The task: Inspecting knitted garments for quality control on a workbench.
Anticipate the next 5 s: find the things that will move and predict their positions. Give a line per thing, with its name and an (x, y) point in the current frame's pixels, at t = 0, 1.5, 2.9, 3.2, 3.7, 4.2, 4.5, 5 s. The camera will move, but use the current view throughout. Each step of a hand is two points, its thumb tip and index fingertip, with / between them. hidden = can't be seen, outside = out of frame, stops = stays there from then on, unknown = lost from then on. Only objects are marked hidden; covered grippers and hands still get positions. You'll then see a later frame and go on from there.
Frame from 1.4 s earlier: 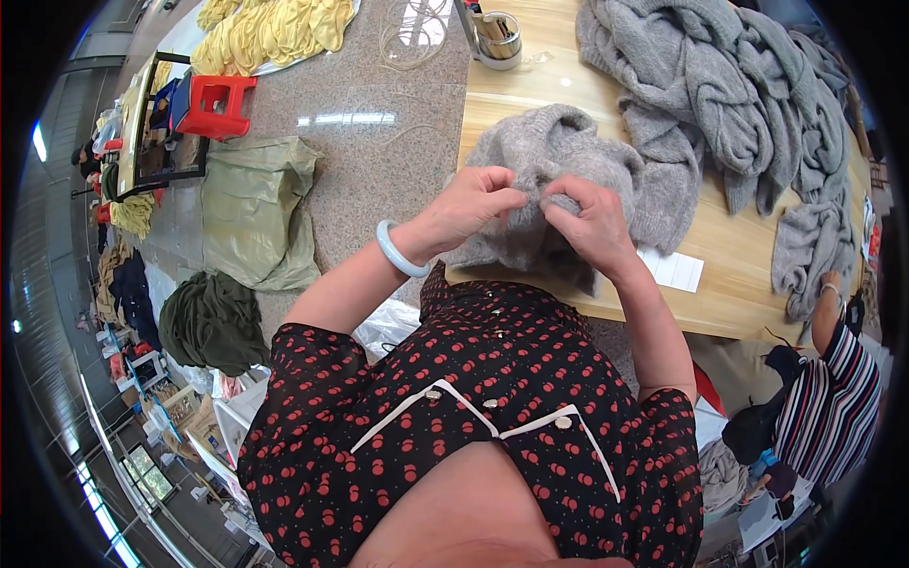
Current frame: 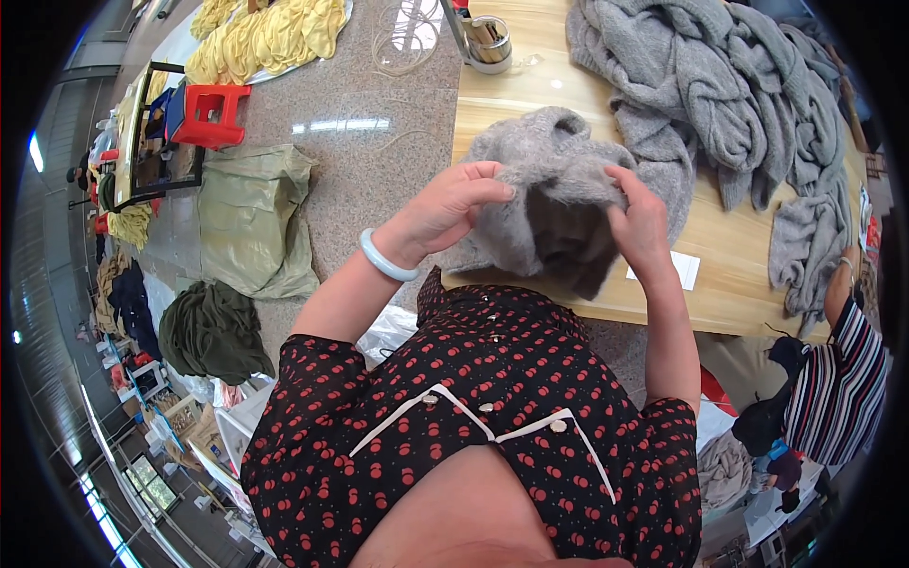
left hand: (510, 189)/(520, 183) (516, 185)/(518, 173) (514, 175)/(519, 167) (513, 172)/(515, 166) (515, 163)/(521, 152) (501, 190)/(504, 193) (473, 198)/(476, 198) (467, 206)/(468, 197)
right hand: (615, 205)/(606, 170) (555, 192)/(542, 175) (552, 186)/(537, 165) (550, 180)/(536, 159) (554, 175)/(543, 152) (570, 169)/(559, 143) (594, 188)/(580, 165) (612, 197)/(608, 176)

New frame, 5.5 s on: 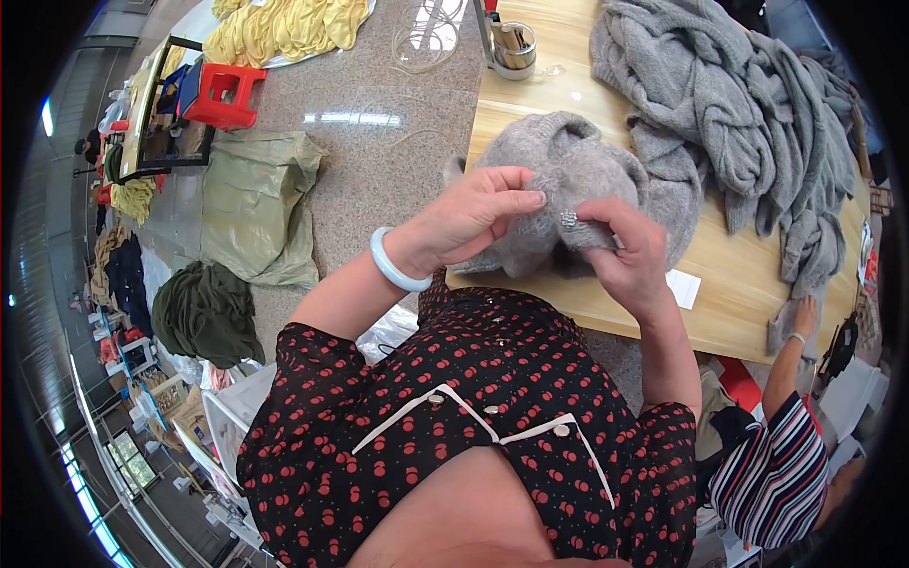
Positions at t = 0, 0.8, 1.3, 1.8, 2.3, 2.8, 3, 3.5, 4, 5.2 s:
grey knitted cardigan: (554, 192) (555, 183) (552, 184) (548, 182) (547, 182) (546, 181) (545, 188) (542, 192) (545, 195) (536, 214)
left hand: (544, 195)/(548, 193) (540, 192)/(545, 187) (517, 207)/(524, 194) (513, 204)/(530, 190) (529, 183)/(538, 175) (529, 173)/(533, 162) (536, 170)/(544, 160) (541, 179)/(553, 162) (546, 183)/(560, 167) (494, 293)/(508, 281)
right hand: (596, 243)/(582, 214) (576, 213)/(563, 189) (550, 208)/(538, 179) (559, 206)/(539, 182) (557, 192)/(552, 169) (562, 181)/(556, 157) (573, 186)/(561, 160) (578, 192)/(564, 166) (582, 199)/(567, 171) (555, 201)/(557, 178)

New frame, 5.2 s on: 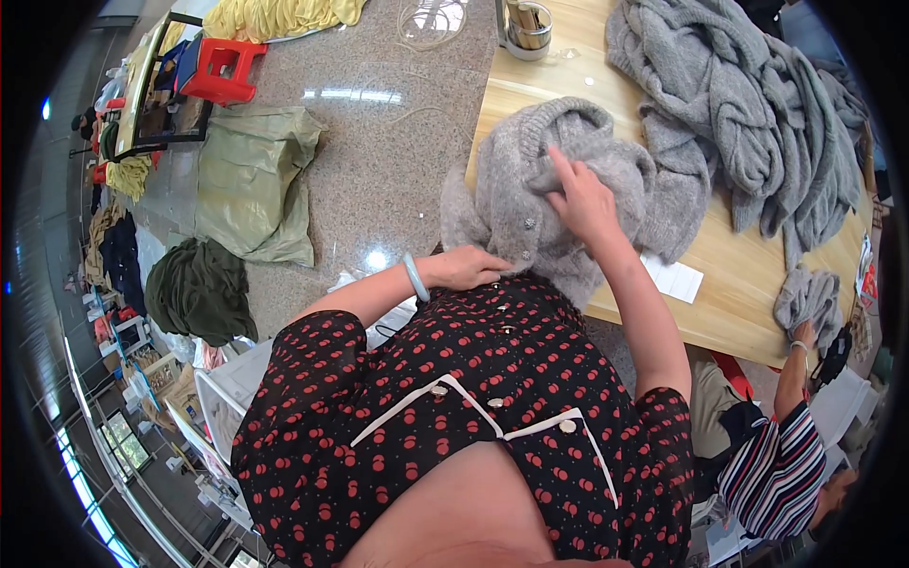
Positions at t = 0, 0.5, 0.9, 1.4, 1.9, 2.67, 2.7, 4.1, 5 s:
grey knitted cardigan: (543, 199) (541, 185) (409, 145) (366, 259) outside hidden hidden hidden hidden
grey knitted cardigan: (690, 60) (690, 60) (690, 60) (690, 60) (690, 60) (696, 30) (697, 30) (647, 191) (710, 321)
left hand: (495, 277)/(509, 266) (532, 238)/(513, 172) (394, 187)/(411, 156) (327, 254)/(330, 252) unknown
right hand: (563, 187)/(567, 163) (607, 188)/(600, 155) (479, 235)/(446, 204) (580, 215)/(579, 209) (641, 181)/(640, 178) (678, 17)/(679, 21) (679, 18)/(679, 23) (726, 412)/(724, 383) (776, 533)/(782, 525)

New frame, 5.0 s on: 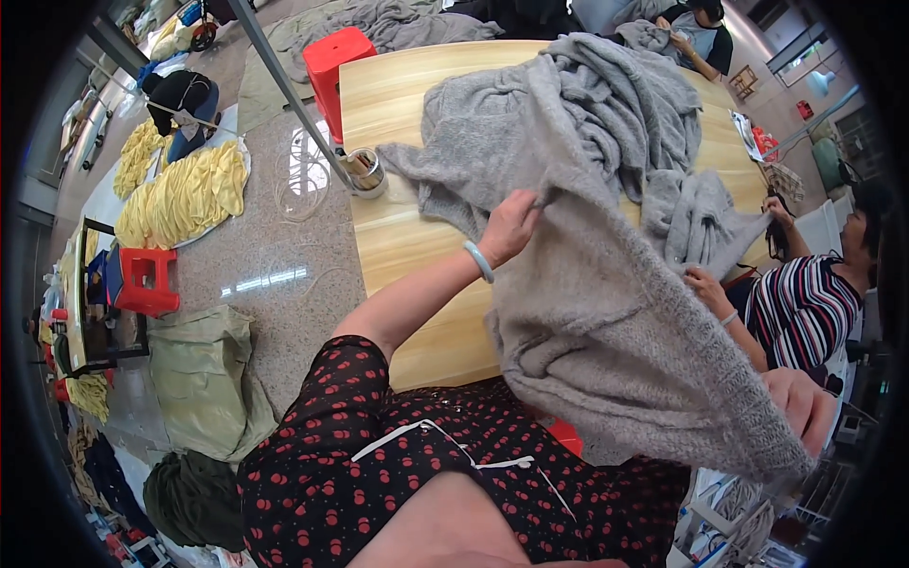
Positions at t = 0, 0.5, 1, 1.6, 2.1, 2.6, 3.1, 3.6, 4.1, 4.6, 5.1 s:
grey knitted cardigan: (596, 298) (583, 319) (455, 328) (468, 309) (454, 304) (466, 303) (478, 300) (483, 280) (487, 281) (447, 301) (436, 304)
left hand: (539, 214)/(538, 199) (409, 182)/(473, 161) (424, 260)/(429, 258) (470, 250)/(477, 245) (464, 259)/(463, 257) (475, 234)/(473, 227) (440, 257)/(441, 257) (413, 258)/(420, 248) (421, 252)/(429, 244) (427, 248)/(435, 240) (427, 261)/(426, 250)
right hand: (764, 368)/(759, 358) (786, 199)/(772, 156) (493, 277)/(487, 265) (484, 252)/(480, 236) (476, 250)/(470, 244) (494, 226)/(489, 218) (531, 242)/(514, 225) (628, 184)/(624, 159) (681, 173)/(685, 161) (464, 255)/(450, 244) (444, 259)/(440, 254)

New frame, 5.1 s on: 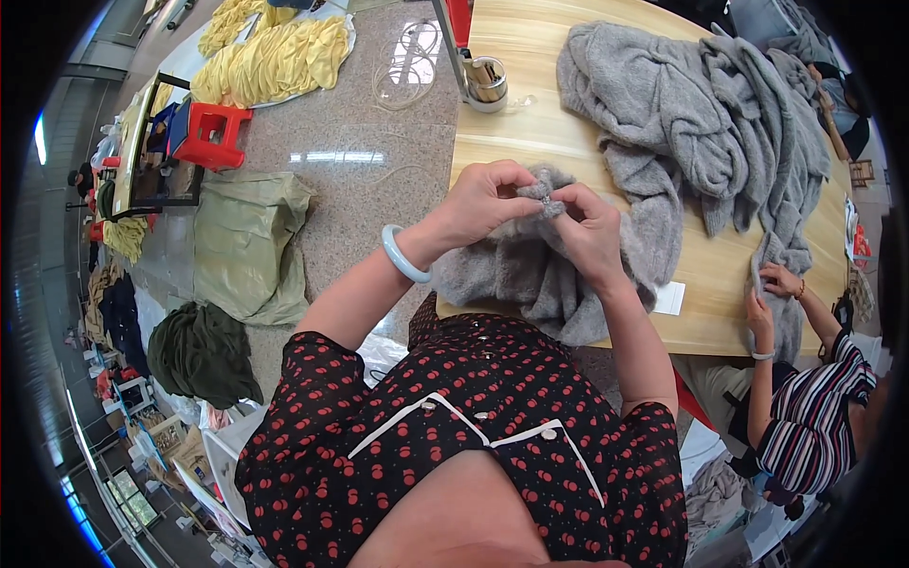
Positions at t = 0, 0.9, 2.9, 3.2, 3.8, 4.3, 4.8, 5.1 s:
grey knitted cardigan: (537, 263) (533, 262) (536, 256) (548, 250) (554, 245) (549, 247) (550, 249) (542, 249)
left hand: (538, 206)/(540, 194) (506, 206)/(525, 198) (537, 185)/(539, 174) (522, 186)/(524, 179) (524, 212)/(524, 222) (515, 228)/(510, 236) (529, 235)/(529, 238) (525, 210)/(524, 213)
right hand: (553, 210)/(551, 202) (549, 209)/(535, 192) (559, 194)/(551, 181) (579, 187)/(575, 172) (617, 174)/(613, 157) (628, 191)/(622, 173) (630, 198)/(624, 178) (585, 218)/(588, 185)

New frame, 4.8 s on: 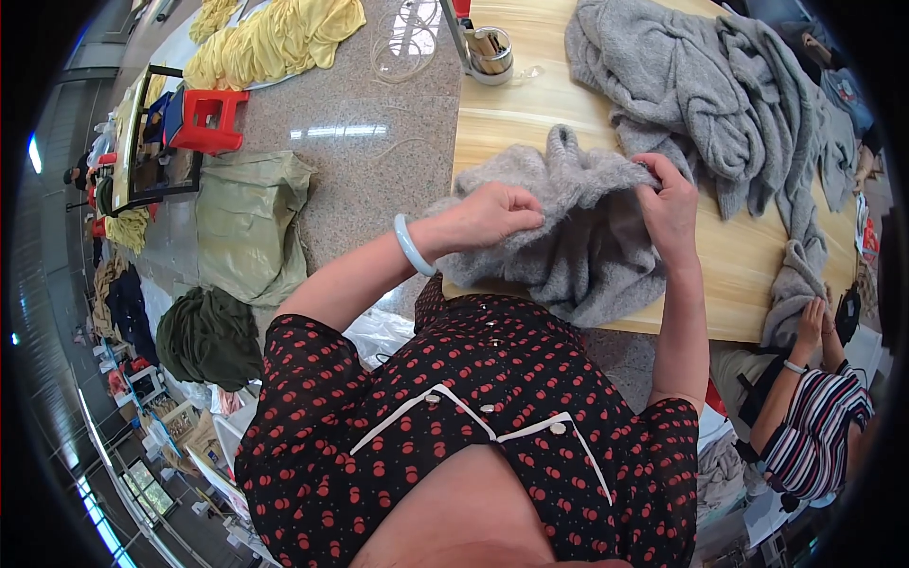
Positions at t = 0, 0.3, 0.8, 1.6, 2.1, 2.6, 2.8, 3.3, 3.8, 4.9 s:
grey knitted cardigan: (561, 234) (553, 235) (550, 241) (548, 237) (555, 231) (572, 228) (558, 236) (594, 231) (599, 228) (552, 232)
left hand: (538, 220)/(539, 222) (535, 194)/(533, 197) (532, 213)/(532, 216) (542, 186)/(542, 182) (528, 208)/(528, 207) (537, 199)/(541, 196) (552, 170)/(567, 165) (529, 175)/(536, 163) (507, 172)/(520, 163) (539, 160)/(545, 148)
right hand: (647, 183)/(640, 160) (599, 203)/(602, 167) (571, 195)/(567, 182) (554, 182)/(555, 171) (613, 205)/(610, 178) (657, 176)/(655, 156) (617, 205)/(609, 178) (563, 183)/(559, 171) (540, 171)/(541, 154) (557, 157)/(560, 146)

